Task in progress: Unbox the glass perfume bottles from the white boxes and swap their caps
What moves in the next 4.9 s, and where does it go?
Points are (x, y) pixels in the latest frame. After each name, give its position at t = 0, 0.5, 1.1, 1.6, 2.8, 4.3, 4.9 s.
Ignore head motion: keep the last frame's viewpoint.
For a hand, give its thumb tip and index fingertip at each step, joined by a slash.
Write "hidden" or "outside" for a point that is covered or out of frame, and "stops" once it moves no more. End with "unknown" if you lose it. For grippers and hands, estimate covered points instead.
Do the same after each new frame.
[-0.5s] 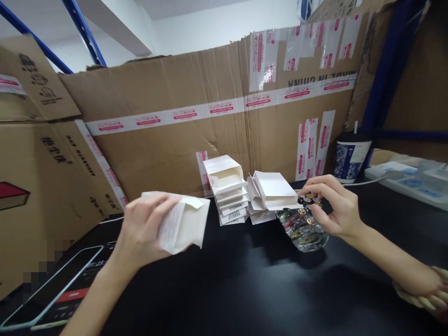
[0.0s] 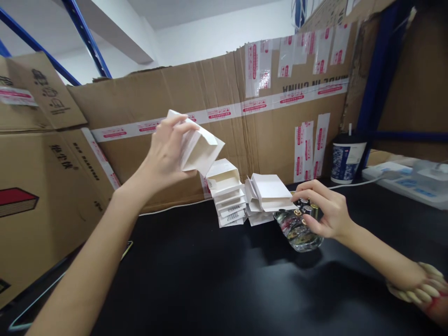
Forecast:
white cardboard perfume box: (196, 147) (226, 160) (222, 160) stops
glass perfume bottle with gold nozzle: (305, 235) (305, 235) (305, 235) (305, 235) (305, 235) (281, 262) (258, 256)
left hand: (199, 167)/(196, 128) (205, 166)/(221, 160) (203, 163)/(212, 160) (203, 165)/(204, 165) (240, 325)/(251, 308) (234, 263)/(241, 253) (231, 262)/(241, 254)
right hand: (301, 212)/(294, 202) (299, 213)/(293, 204) (296, 209)/(291, 205) (296, 207)/(292, 205) (293, 213)/(308, 223) (277, 291)/(264, 250) (262, 271)/(252, 237)

